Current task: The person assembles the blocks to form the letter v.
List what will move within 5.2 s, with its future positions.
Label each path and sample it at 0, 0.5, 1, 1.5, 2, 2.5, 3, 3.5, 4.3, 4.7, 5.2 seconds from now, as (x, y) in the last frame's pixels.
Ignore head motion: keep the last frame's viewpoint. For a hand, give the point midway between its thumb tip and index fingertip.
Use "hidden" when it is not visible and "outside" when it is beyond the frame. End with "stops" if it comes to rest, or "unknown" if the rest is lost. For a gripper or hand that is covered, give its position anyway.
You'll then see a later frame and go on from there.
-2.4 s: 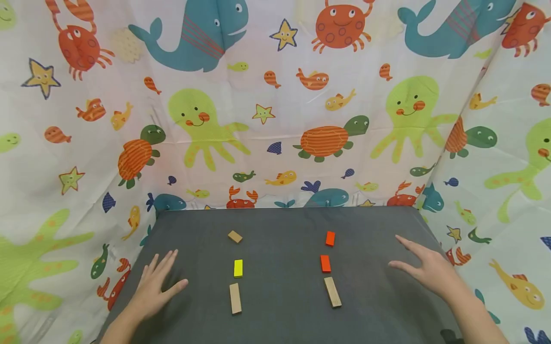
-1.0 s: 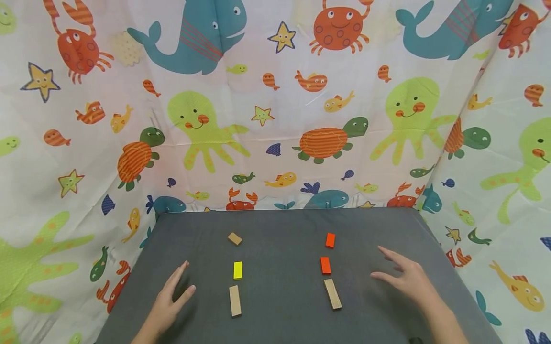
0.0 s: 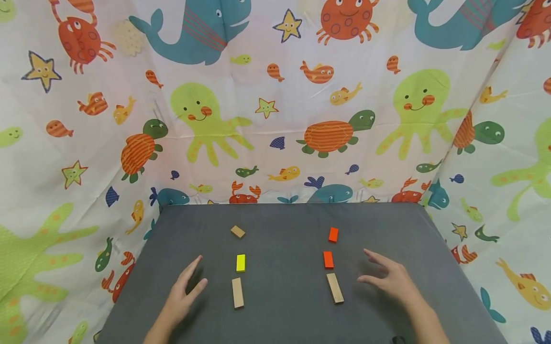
long wooden block: (238, 292) (238, 292) (238, 292) (238, 292) (238, 292) (238, 292) (237, 292) (234, 281) (247, 271) (254, 267) (262, 265)
long wooden block: (335, 288) (335, 288) (335, 288) (335, 288) (335, 288) (335, 288) (336, 288) (336, 282) (324, 273) (316, 268) (307, 264)
left hand: (207, 265) (215, 266) (223, 273) (233, 278) (241, 289) (243, 289) (242, 290) (240, 277) (252, 268) (258, 264) (266, 262)
right hand: (362, 263) (352, 266) (347, 271) (342, 278) (336, 285) (335, 287) (335, 288) (334, 281) (324, 272) (315, 267) (308, 262)

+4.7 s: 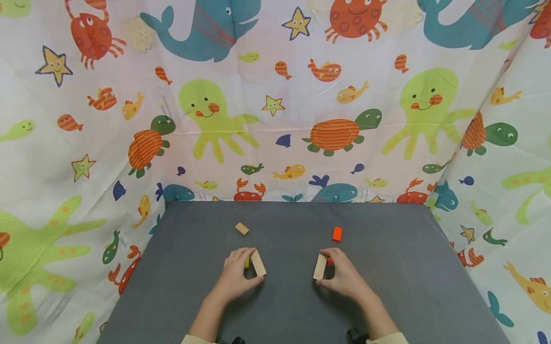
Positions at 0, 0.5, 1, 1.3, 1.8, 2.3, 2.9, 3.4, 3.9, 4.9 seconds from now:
long wooden block: (258, 264) (266, 262) (273, 259) (276, 258) stops
long wooden block: (319, 267) (311, 262) (304, 260) (299, 260) stops
left hand: (262, 261) (270, 259) (277, 256) (280, 256) (284, 257) (284, 258) (283, 257) (287, 263) (297, 276) (297, 280)
right hand: (319, 265) (311, 260) (304, 258) (299, 258) (297, 258) (297, 259) (296, 259) (297, 256) (305, 248) (330, 253)

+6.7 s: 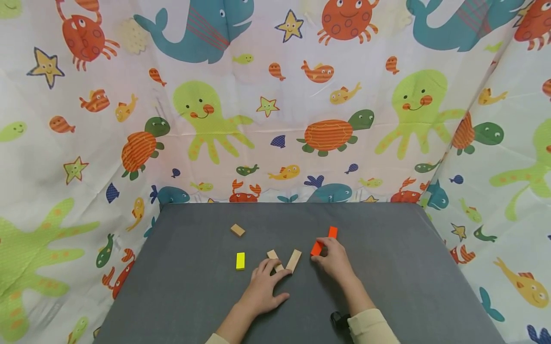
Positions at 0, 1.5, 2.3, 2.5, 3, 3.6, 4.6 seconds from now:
small red block: (317, 248) (304, 239) (300, 241) stops
right hand: (316, 247) (303, 238) (300, 240) (300, 242) (301, 242) (302, 237) (312, 227)

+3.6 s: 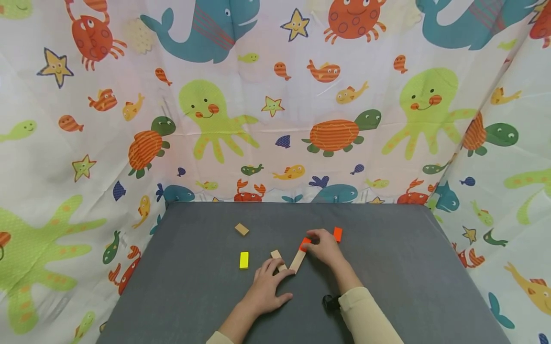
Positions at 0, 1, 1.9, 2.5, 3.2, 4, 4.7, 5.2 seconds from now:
small red block: (337, 234) (337, 234) (337, 234) (337, 234) (336, 234) (334, 231) (331, 228) (326, 228)
right hand: (306, 238) (317, 227) (328, 226) (333, 226) (336, 233) (334, 230) (331, 227) (326, 227)

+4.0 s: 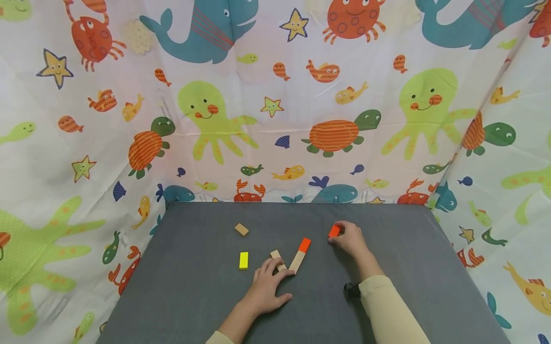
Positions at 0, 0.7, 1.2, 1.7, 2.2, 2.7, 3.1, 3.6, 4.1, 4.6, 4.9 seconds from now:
small red block: (334, 231) (331, 228) (326, 228) (322, 228) (319, 227) (314, 227) (312, 228) (310, 229) (310, 230) stops
right hand: (334, 230) (331, 227) (326, 227) (322, 226) (318, 226) (314, 226) (312, 226) (310, 228) stops

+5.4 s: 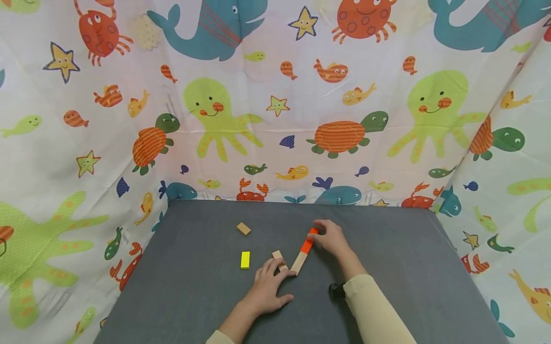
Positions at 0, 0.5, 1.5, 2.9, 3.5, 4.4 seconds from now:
left hand: (298, 283) (298, 283) (297, 283) (298, 284) (298, 281) (281, 261)
right hand: (313, 228) (311, 226) (310, 240) stops

